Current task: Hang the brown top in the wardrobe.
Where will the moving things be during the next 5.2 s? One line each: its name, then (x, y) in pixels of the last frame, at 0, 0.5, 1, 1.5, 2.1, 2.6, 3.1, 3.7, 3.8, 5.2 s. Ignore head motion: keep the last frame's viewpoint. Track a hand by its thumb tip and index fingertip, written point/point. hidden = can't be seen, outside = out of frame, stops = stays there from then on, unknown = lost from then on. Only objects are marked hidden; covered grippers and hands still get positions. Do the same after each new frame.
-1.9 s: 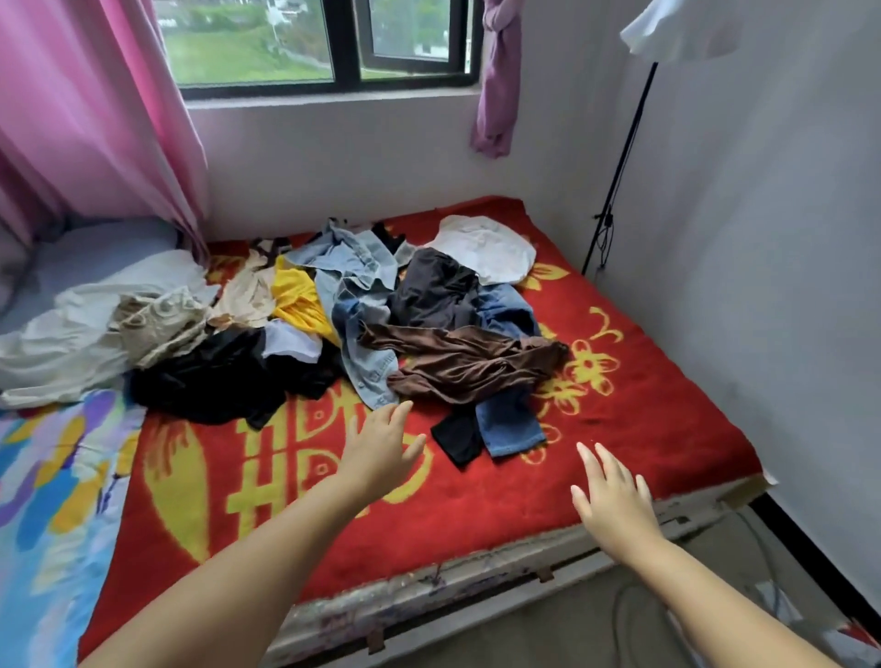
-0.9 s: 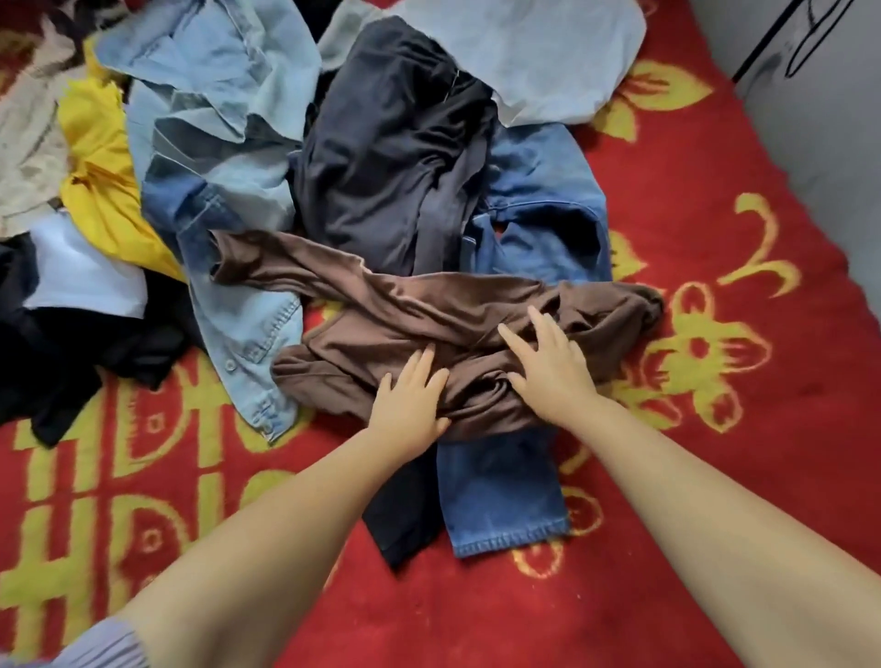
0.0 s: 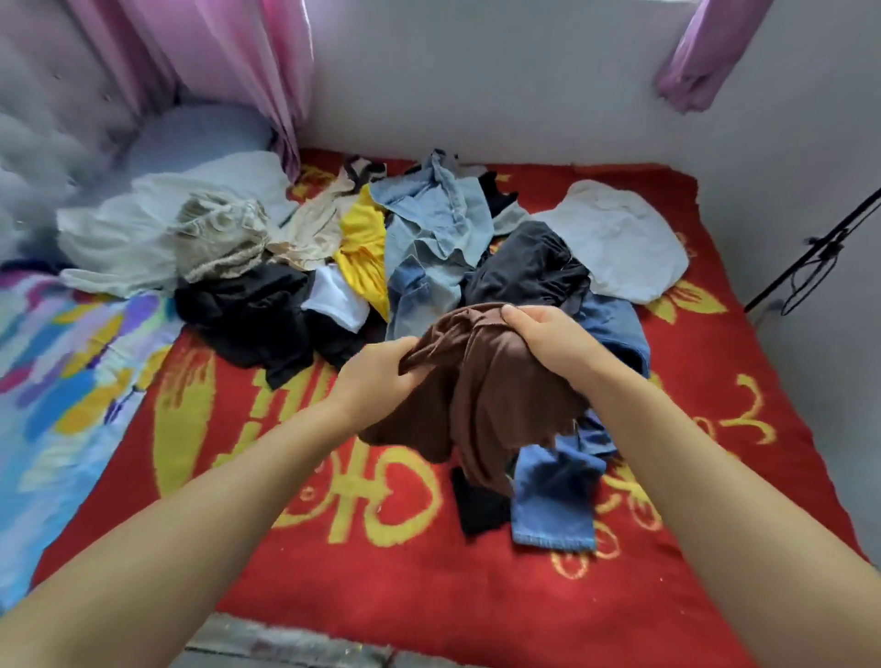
brown top: (475, 386) (32, 578) outside hidden hidden hidden hidden hidden hidden hidden
left hand: (433, 360)/(428, 363) outside/(26, 505) outside unknown
right hand: (504, 305)/(490, 334) (58, 300)/outside unknown

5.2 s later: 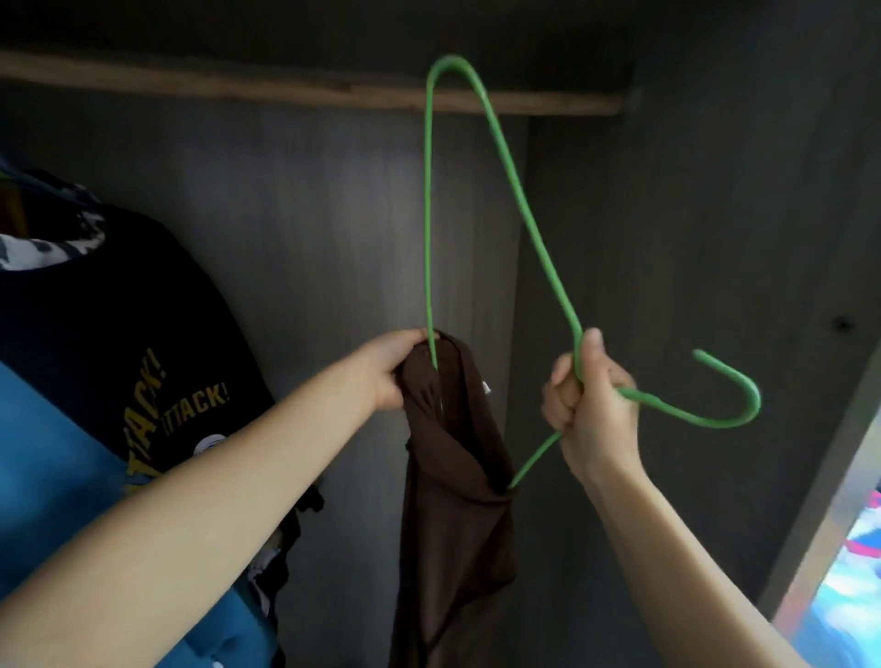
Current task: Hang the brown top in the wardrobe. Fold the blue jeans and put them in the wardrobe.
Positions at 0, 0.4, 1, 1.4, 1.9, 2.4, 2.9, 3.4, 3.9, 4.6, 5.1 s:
brown top: (452, 516) (497, 562) (504, 540) (525, 529) (432, 464) (127, 435) (76, 431) (35, 414) hidden hidden hidden
green wire hanger: (530, 324) (522, 428) (551, 471) (547, 357) (347, 290) (29, 110) outside outside hidden hidden hidden
left hand: (438, 343)/(450, 362) (369, 392)/(381, 396) (472, 410)/(468, 421) (561, 418)/(542, 422) (385, 352)/(376, 366) (90, 224)/(52, 243) outside (429, 401)/(429, 359) outside unknown
right hand: (602, 325)/(565, 374) (528, 416)/(541, 463) (549, 455)/(559, 497) (525, 370)/(515, 367) (339, 317)/(357, 325) (49, 171)/(64, 190) (33, 204)/(57, 194) (485, 411)/(481, 363) outside unknown

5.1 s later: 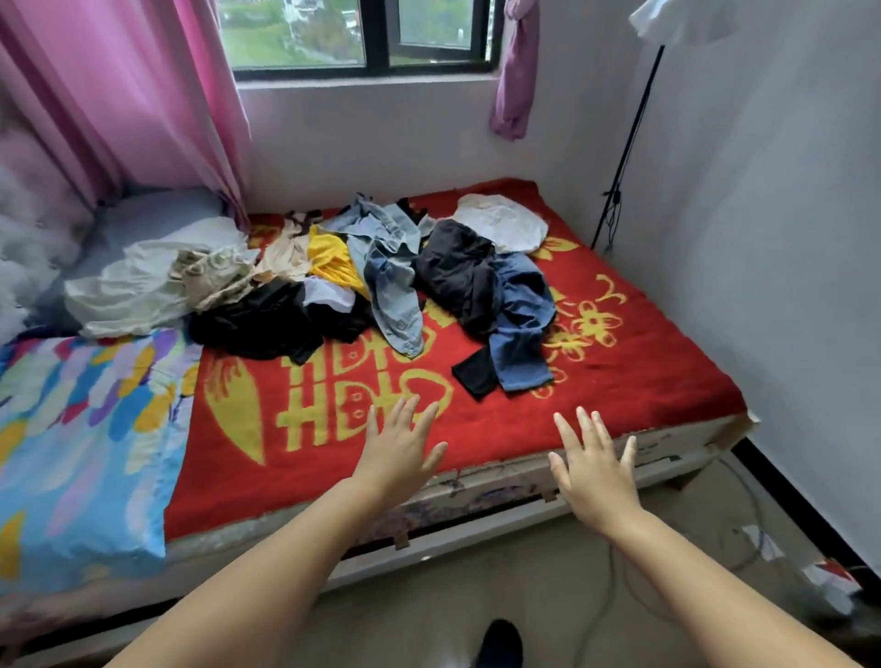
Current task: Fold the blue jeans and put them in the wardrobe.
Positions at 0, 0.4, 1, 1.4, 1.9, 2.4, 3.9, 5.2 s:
blue jeans: (520, 317) (520, 317) (520, 317) (520, 317) (526, 313) (519, 321) (473, 278) (432, 265)
left hand: (444, 437)/(434, 396) (492, 346)/(481, 324) (507, 335)/(499, 321) (515, 344)/(511, 326) (510, 323)/(511, 330) (505, 332)/(496, 340) (426, 268)/(439, 306) (392, 213)/(415, 247)
right hand: (551, 450)/(558, 411) (559, 347)/(559, 326) (554, 323)/(555, 315) (532, 312)/(531, 298) (545, 328)/(543, 333) (527, 325)/(530, 309) (464, 258)/(450, 247) (462, 218)/(436, 202)

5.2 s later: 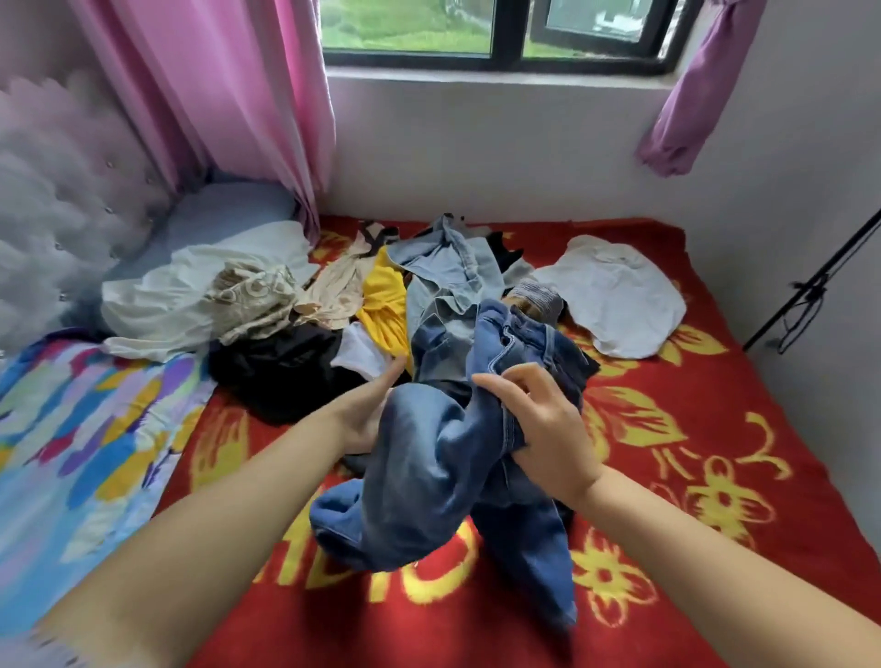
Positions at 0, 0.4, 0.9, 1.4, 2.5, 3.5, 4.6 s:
blue jeans: (461, 448) (496, 478) (471, 454) (422, 446) (511, 523) (552, 550) (503, 533)
left hand: (411, 358)/(441, 408) (489, 388)/(500, 386) (442, 339)/(440, 344) (304, 385)/(307, 376) (653, 599)/(626, 588) (739, 626)/(722, 611) (419, 580)/(408, 559)
right hand: (520, 422)/(481, 375) (525, 521)/(461, 486) (530, 369)/(542, 373) (411, 369)/(430, 359) (670, 553)/(673, 546) (712, 544)/(719, 534) (496, 561)/(517, 573)

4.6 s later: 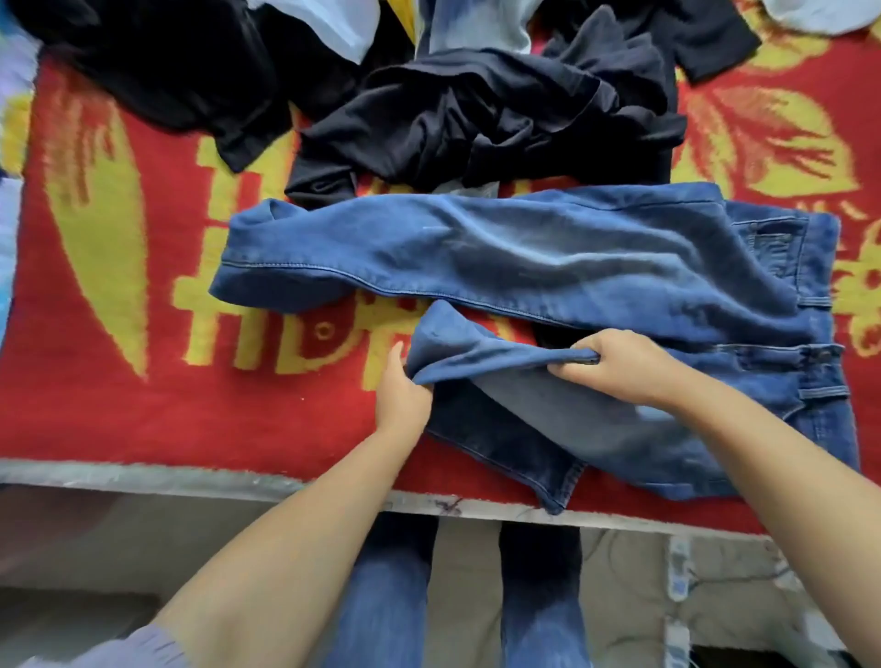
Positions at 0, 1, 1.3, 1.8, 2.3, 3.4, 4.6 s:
blue jeans: (564, 324) (487, 357) (470, 337) (418, 315) (419, 331) (468, 397) (543, 417)
left hand: (429, 372)/(414, 344) (194, 297)/(200, 301) (286, 264)/(304, 284) (112, 278)/(100, 264) (238, 233)/(253, 190) (265, 395)/(283, 385) (554, 486)/(553, 471)
right hand: (553, 365)/(587, 384) (497, 344)/(493, 333) (382, 289)/(387, 239) (307, 316)/(298, 297) (432, 227)/(425, 207) (447, 376)/(418, 373) (799, 468)/(791, 434)

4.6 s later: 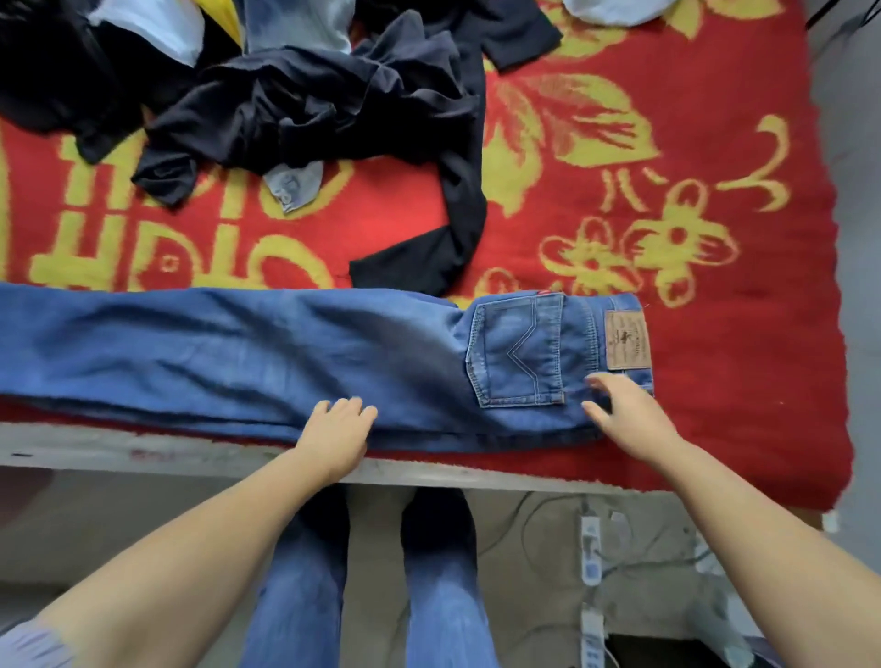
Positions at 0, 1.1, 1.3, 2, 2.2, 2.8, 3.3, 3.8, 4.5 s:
blue jeans: (344, 365) (383, 365) (392, 363) (268, 358) (266, 361) (263, 365) (263, 363) (106, 340) (157, 352)
left hand: (357, 429)/(364, 419) (479, 395)/(475, 348) (505, 352)/(486, 340) (312, 343)/(302, 347) (321, 349)/(302, 352) (284, 347)/(281, 356) (356, 334)/(334, 315) (56, 283)/(124, 291) (118, 370)/(97, 394)
right hand: (584, 406)/(587, 378) (621, 382)/(624, 376) (633, 365)/(633, 353) (385, 357)/(391, 327) (416, 354)/(417, 310) (418, 280)/(436, 298) (428, 360)/(432, 351) (156, 323)/(157, 308) (141, 258)/(173, 262)

